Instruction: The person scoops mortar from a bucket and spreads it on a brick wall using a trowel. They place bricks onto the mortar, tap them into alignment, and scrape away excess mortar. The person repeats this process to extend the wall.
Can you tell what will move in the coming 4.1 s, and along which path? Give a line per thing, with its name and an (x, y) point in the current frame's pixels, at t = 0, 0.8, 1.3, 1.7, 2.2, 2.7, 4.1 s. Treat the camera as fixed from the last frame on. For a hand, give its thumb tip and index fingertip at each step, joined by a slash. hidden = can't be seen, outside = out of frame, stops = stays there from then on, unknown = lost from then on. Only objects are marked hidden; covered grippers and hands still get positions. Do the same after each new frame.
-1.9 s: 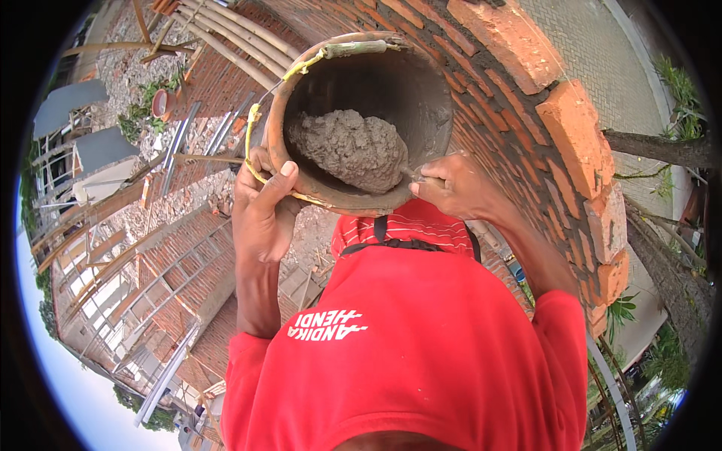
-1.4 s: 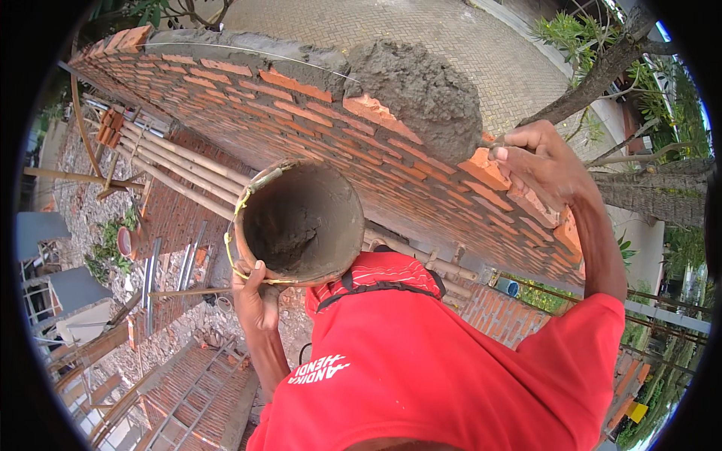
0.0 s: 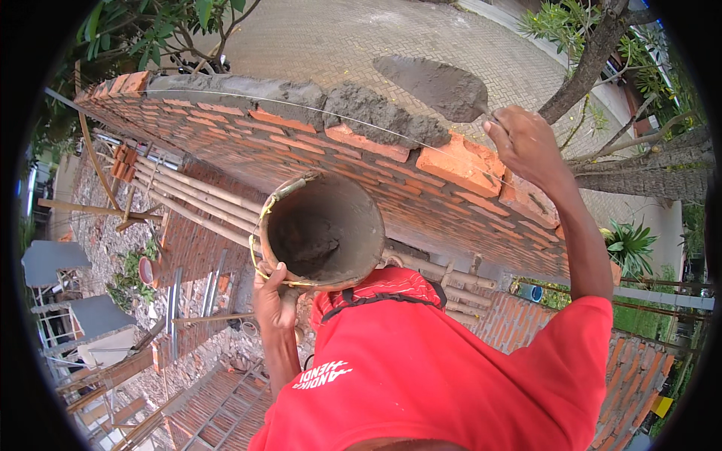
mortar bucket with yellow handle: (322, 231) (307, 236) (310, 235) (318, 232) (325, 230) (326, 232) (355, 239)
steel trowel with wooden handle: (440, 88) (396, 86) (404, 122) (462, 144) (417, 113) (325, 179) (461, 195)
left hand: (281, 267)/(271, 255) (275, 272)/(265, 266) (276, 275)/(265, 270) (281, 265)/(270, 266) (285, 264)/(277, 257) (289, 259)/(284, 255) (320, 274)/(312, 270)
right hand: (490, 125)/(500, 123) (451, 107)/(468, 108) (456, 115)/(483, 124) (516, 145)/(538, 151) (463, 160)/(476, 155) (377, 199)/(384, 208) (505, 222)/(504, 243)

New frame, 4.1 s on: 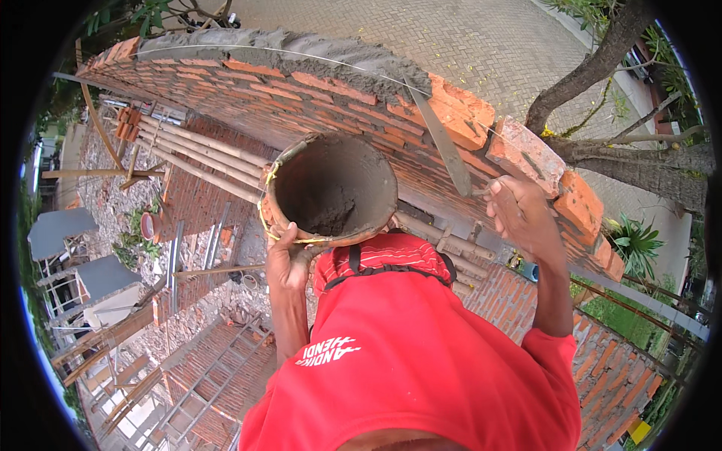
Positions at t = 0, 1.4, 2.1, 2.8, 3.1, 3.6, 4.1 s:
mortar bucket with yellow handle: (332, 189) (296, 177) (233, 172) (232, 181) (241, 189) (248, 202) (249, 212)
steel trowel with wooden handle: (444, 147) (410, 168) (262, 142) (243, 150) (266, 152) (287, 185) (296, 208)
left hand: (291, 224)/(285, 220) (258, 199)/(257, 189) (198, 204)/(190, 192) (201, 229)/(185, 224) (216, 242)/(198, 233) (230, 249)/(214, 250) (233, 261)/(219, 268)
right hand: (493, 183)/(493, 208) (420, 227)/(417, 244) (290, 173)/(293, 158) (287, 171)/(286, 154) (311, 169)/(312, 158) (326, 190)/(325, 180) (333, 201)/(342, 198)

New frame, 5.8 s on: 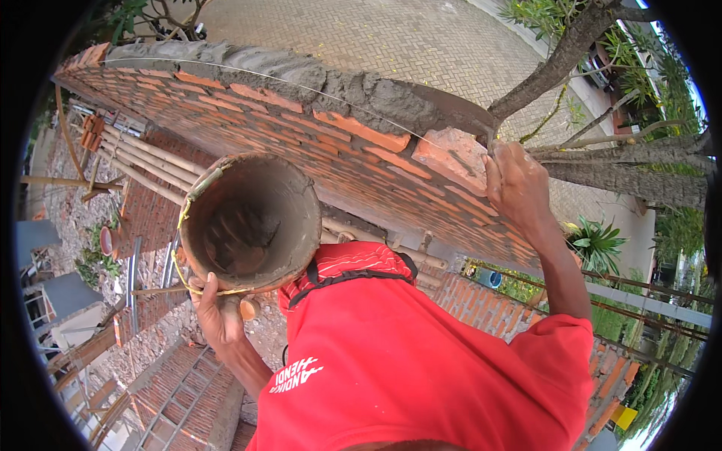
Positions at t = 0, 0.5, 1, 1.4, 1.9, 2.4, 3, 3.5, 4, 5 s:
mortar bucket with yellow handle: (249, 222) (274, 214) (265, 226) (260, 227) (266, 227) (271, 231) (263, 227) (283, 223) (266, 230) (220, 232)
steel trowel with wooden handle: (453, 112) (479, 104) (488, 102) (487, 102) (458, 79) (477, 103) (418, 173) (414, 185) (289, 206) (256, 192)
left hand: (208, 279)/(196, 272) (221, 264)/(210, 249) (214, 283)/(203, 269) (213, 289)/(200, 272) (218, 288)/(203, 273) (223, 288)/(208, 277) (213, 281)/(202, 268) (235, 280)/(221, 264) (246, 301)/(220, 304) (218, 292)/(197, 298)
right hand: (489, 160)/(497, 153) (536, 135)/(535, 117) (551, 113)/(542, 95) (558, 109)/(544, 91) (537, 100)/(530, 84) (549, 110)/(538, 94) (419, 231)/(425, 227) (418, 234)/(423, 233) (332, 206)/(327, 192) (293, 192)/(286, 175)

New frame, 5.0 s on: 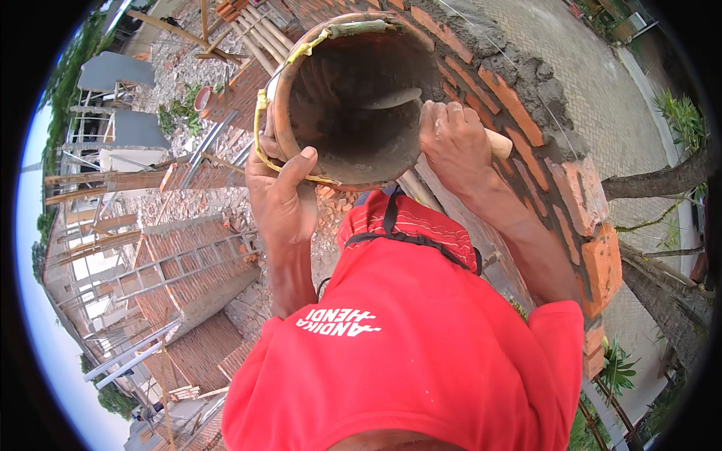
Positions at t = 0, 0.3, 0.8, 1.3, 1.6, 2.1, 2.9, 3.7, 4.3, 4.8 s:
mortar bucket with yellow handle: (353, 100) (354, 94) (369, 85) (343, 99) (307, 104) (286, 172) (343, 293) hidden hidden hidden
steel trowel with wooden handle: (395, 99) (393, 96) (420, 80) (333, 137) (330, 119) (620, 153) (660, 110) (585, 105) (595, 171) (631, 188)
left hand: (313, 151)/(288, 144) (297, 157)/(270, 155) (316, 152)/(287, 150) (286, 160)/(263, 154) (262, 173)/(241, 174) (253, 195)/(246, 187) (343, 309)/(349, 309) (415, 118)/(410, 97) (558, 146)/(522, 104) (521, 139)/(484, 91)
right hand: (428, 120)/(431, 101) (443, 118)/(443, 108) (459, 116)/(463, 107) (375, 161)/(395, 178) (398, 154)/(418, 173) (628, 231)/(627, 239) (654, 180)/(652, 191) (628, 134)/(633, 160) (635, 214)/(640, 230) (654, 240)/(649, 266)

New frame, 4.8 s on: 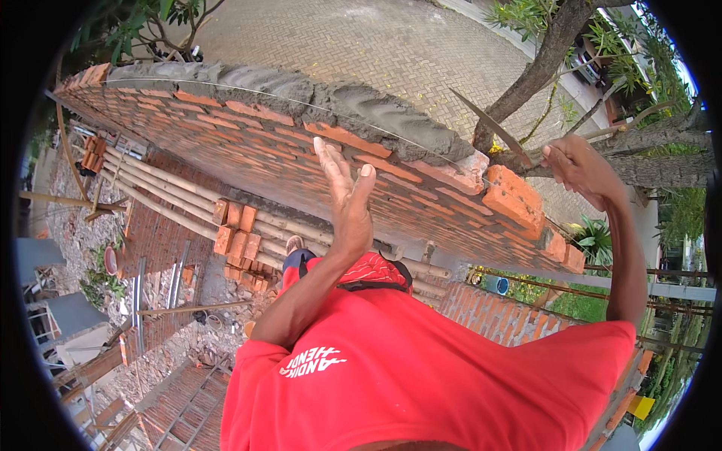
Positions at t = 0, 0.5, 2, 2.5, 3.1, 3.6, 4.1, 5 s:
steel trowel with wooden handle: (493, 126) (293, 68) (426, 192) (295, 121) (390, 204) (277, 137) (267, 163) (273, 219)
left hand: (366, 168)/(317, 145) (246, 186)/(236, 166) (203, 210)/(205, 206) (204, 254)/(206, 253) (195, 252)/(198, 251) (200, 260)/(203, 257) (223, 313)/(226, 314) (228, 263)/(235, 265)
right hand: (542, 150)/(554, 171) (328, 49)/(352, 63) (392, 221)/(379, 230) (290, 172)/(297, 182) (360, 227)/(355, 233) (268, 179)/(277, 179) (270, 201)/(280, 198) (276, 234)/(280, 237)

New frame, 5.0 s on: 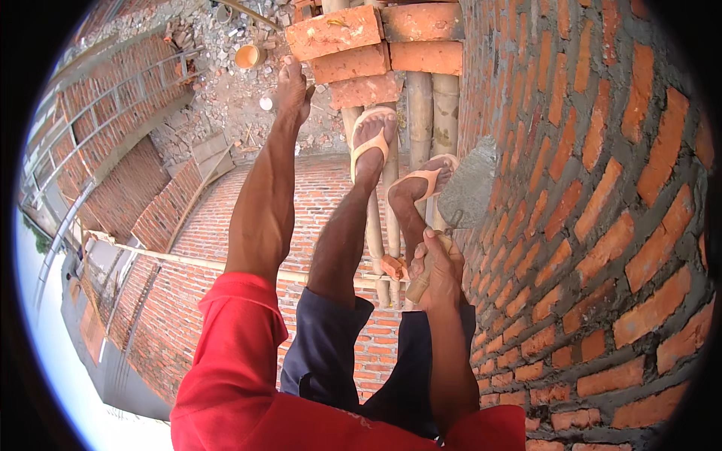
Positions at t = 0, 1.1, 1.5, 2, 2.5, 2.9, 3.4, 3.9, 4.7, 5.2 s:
steel trowel with wooden handle: (468, 188) (476, 117) (448, 56) (510, 21) hidden hidden hidden hidden hidden hidden
orange clay brick: (334, 33) (354, 36) (379, 44) (464, 150) hidden hidden hidden hidden hidden hidden
dark-faced clay brick: (347, 63) (347, 63) (334, 52) (349, 80) (190, 331) (184, 448) hidden hidden hidden hidden
orange clay brick: hidden hidden hidden hidden (196, 292) (179, 397) hidden hidden hidden hidden
left hand: (292, 56)/(300, 58) (337, 5)/(325, 18) (374, 37)/(343, 22) (344, 63)/(337, 54) (166, 263)/(207, 220) (115, 348)/(141, 288) (119, 397)/(130, 337) (124, 422)/(125, 363) unknown
right hand: (435, 228)/(430, 235) (397, 140)/(410, 141) (363, 44)/(376, 55) (526, 199)/(428, 113) unknown

